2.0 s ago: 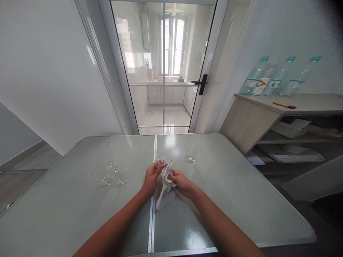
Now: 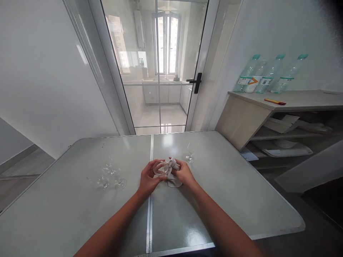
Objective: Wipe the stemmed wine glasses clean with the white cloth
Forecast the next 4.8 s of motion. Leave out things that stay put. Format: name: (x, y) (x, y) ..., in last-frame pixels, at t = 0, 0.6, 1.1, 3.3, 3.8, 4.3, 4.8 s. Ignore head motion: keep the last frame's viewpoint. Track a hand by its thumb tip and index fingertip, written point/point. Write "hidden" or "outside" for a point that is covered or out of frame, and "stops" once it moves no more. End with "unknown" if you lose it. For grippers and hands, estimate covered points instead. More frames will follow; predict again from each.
white cloth: (173, 173) (175, 189) (174, 191) hidden (168, 182) (175, 184) (171, 179)
clear stemmed wine glass: (162, 169) (158, 166) (165, 171) (201, 152) stops
clear stemmed wine glass: (116, 179) (116, 179) (116, 179) (116, 180) (152, 173) (157, 169) (153, 167)
left hand: (167, 177)/(161, 162) (161, 168)/(153, 157) (170, 178)/(165, 162) unknown
right hand: (168, 170)/(167, 165) (170, 170)/(165, 164) (166, 177)/(164, 176) (118, 185)/(118, 171) (159, 163)/(162, 165) (171, 161)/(167, 157) (174, 159)/(171, 161)

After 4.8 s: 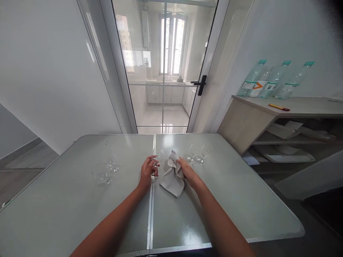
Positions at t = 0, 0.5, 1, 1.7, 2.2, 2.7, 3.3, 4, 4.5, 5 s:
white cloth: (173, 178) (169, 176) (172, 174) (171, 165) (174, 165) (179, 163) (178, 164) (177, 167) stops
clear stemmed wine glass: (155, 166) (157, 165) (161, 166) (167, 169) (169, 169) (173, 170) (172, 170) (170, 172) stops
left hand: (154, 161)/(157, 157) (154, 161)/(157, 157) (158, 163)/(160, 159) (168, 176)/(168, 166) (168, 171)/(169, 169) (169, 168)/(171, 168) (168, 168)/(170, 167) (166, 167)/(169, 172) (168, 172)/(168, 167) (166, 167)/(169, 173)
right hand: (177, 159)/(173, 160) (173, 168)/(175, 156) (177, 160)/(176, 162) (174, 165)/(170, 153) (182, 157)/(173, 151) (190, 152)/(177, 151) (186, 155)/(174, 155) (183, 158)/(173, 160) (180, 158)/(171, 160) (183, 160)/(172, 160)

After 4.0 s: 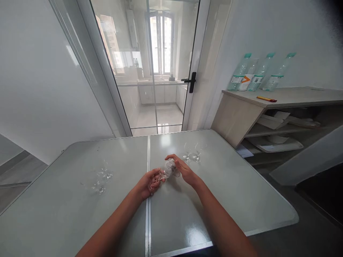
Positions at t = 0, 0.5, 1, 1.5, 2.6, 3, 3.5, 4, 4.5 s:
white cloth: (171, 168) (169, 170) (169, 170) (169, 168) (170, 170) (171, 159) (165, 160) (162, 158) (168, 173)
clear stemmed wine glass: (165, 173) (165, 172) (164, 175) (164, 171) (166, 173) (165, 166) (160, 168) (158, 167) (163, 176)
left hand: (160, 168)/(164, 173) (163, 173)/(163, 169) (160, 168)/(164, 174) (163, 176)/(162, 167) (166, 176)/(166, 170) (161, 170)/(161, 166) (157, 167)/(157, 165) (158, 168)/(152, 172) (165, 183)/(161, 183)
right hand: (176, 159)/(166, 161) (173, 158)/(165, 162) (176, 161)/(165, 162) (174, 156)/(166, 157) (173, 160)/(166, 164) (174, 158)/(177, 149) (172, 159)/(168, 158) (165, 169)/(161, 172) (165, 167)/(165, 170)

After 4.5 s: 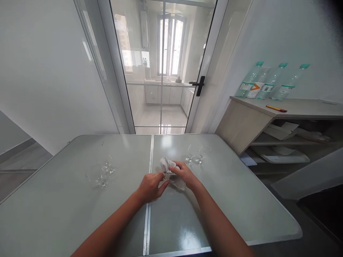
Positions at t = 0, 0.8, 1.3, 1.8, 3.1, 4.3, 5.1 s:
white cloth: (171, 173) (166, 169) (166, 172) hidden (160, 187) (162, 173) (159, 177)
clear stemmed wine glass: (166, 176) (164, 169) (163, 169) (157, 171) (154, 171) stops
left hand: (167, 183)/(163, 182) (162, 167)/(158, 171) (163, 168)/(154, 171) (157, 173)/(161, 162) (155, 169)/(157, 163) (158, 167)/(153, 161) (149, 166)/(153, 160)
right hand: (169, 166)/(168, 170) (175, 159)/(165, 163) (163, 167)/(162, 168) unknown

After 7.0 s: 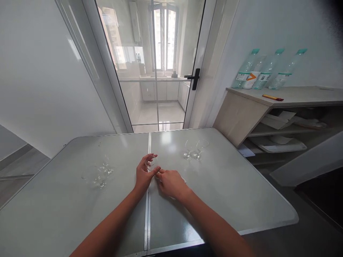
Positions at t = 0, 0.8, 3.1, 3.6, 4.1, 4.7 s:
white cloth: (182, 181) (175, 195) hidden hidden (167, 176) (161, 172)
clear stemmed wine glass: (155, 166) (164, 164) (205, 158) stops
clear stemmed wine glass: (96, 180) (96, 180) (96, 180) (92, 178) (149, 176) (144, 161)
left hand: (161, 167)/(154, 155) (162, 167)/(157, 155) (153, 160)/(157, 165) (151, 159)/(153, 164) (153, 162)/(162, 162) (140, 156)/(149, 152)
right hand: (162, 182)/(157, 179) (168, 178)/(165, 176) (157, 176)/(152, 173) (99, 187)/(94, 181) (158, 162)/(155, 164) (167, 157)/(165, 162)

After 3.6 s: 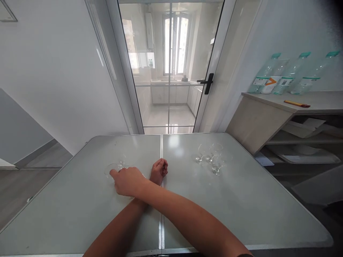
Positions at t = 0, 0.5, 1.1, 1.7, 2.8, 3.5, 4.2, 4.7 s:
white cloth: hidden (183, 177) (174, 174) (181, 171) (180, 174) (177, 172) (179, 176) (180, 170)
clear stemmed wine glass: (113, 173) (164, 176) (159, 161) (171, 165) (174, 171) (174, 174) (176, 177) (176, 175)
left hand: (165, 160)/(166, 165) (167, 164)/(175, 164) (155, 156)/(163, 153) (171, 170)/(169, 157) (174, 176)/(174, 163) (174, 177)/(175, 169) (177, 173)/(174, 178) (178, 174)/(175, 177)
right hand: (119, 182)/(114, 176) (174, 163)/(171, 165) (180, 160)/(178, 164) (184, 162)/(180, 159) (182, 164)/(176, 157) (182, 164)/(176, 159) (177, 173)/(176, 164) (183, 163)/(178, 159)

